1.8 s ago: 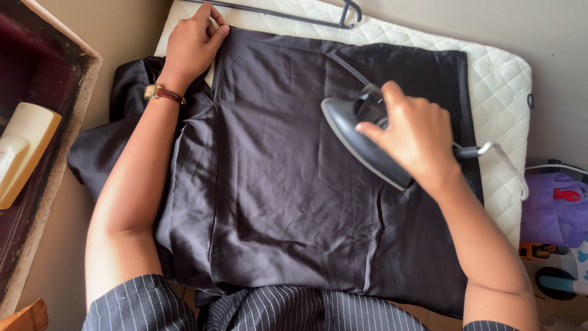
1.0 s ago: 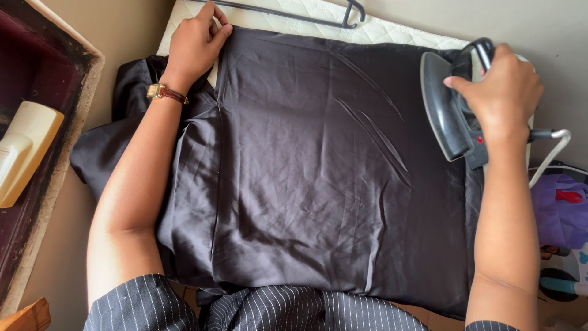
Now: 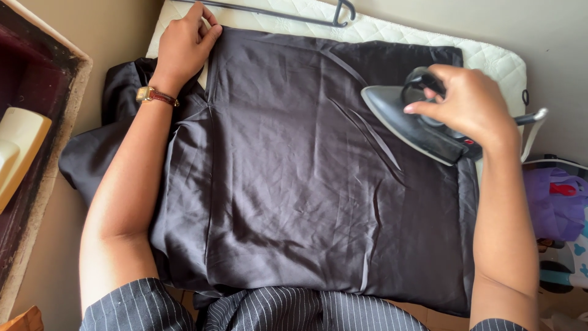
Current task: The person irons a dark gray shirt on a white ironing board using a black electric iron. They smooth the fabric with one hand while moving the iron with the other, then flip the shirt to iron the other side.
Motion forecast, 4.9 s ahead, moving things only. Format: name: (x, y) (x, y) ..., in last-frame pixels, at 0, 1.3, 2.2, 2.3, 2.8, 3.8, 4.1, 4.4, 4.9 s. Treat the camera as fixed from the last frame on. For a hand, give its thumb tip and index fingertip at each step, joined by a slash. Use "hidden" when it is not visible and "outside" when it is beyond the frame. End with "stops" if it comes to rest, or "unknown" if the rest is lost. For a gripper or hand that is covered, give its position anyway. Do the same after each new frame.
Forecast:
black electric iron: (421, 118) (333, 202) (331, 200) (332, 191) (397, 119) (447, 99) (445, 99) (442, 99) (439, 100)
right hand: (407, 112)/(423, 93) (322, 235)/(321, 214) (309, 232)/(320, 208) (305, 214)/(321, 190) (379, 100)/(404, 83) (436, 70)/(475, 76) (433, 70)/(472, 78) (432, 71)/(466, 73) (427, 74)/(457, 72)

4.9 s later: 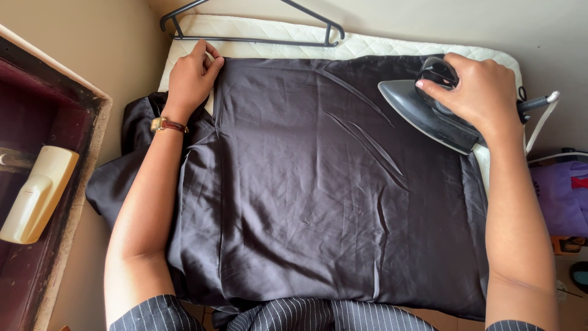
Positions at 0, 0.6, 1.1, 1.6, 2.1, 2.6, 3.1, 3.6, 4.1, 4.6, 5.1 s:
black electric iron: (437, 107) (436, 106) (434, 107) (432, 109) (428, 111) (429, 112) (385, 157) (336, 242) (390, 137) (450, 109) (377, 146)
left hand: (220, 60)/(215, 61) (220, 60)/(215, 61) (220, 60)/(215, 61) (220, 60)/(214, 62) (220, 60)/(214, 62) (220, 61)/(214, 60) (219, 61)/(214, 62) (218, 63)/(214, 62) (220, 62)/(215, 60) (374, 257)/(387, 222) (366, 270)/(391, 238)
right hand: (422, 83)/(452, 78) (422, 81)/(457, 80) (420, 82)/(448, 78) (417, 85)/(447, 84) (414, 89)/(441, 82) (415, 85)/(447, 89) (365, 161)/(374, 147) (320, 296)/(330, 265) (367, 118)/(403, 118) (435, 82)/(472, 92) (355, 145)/(379, 133)

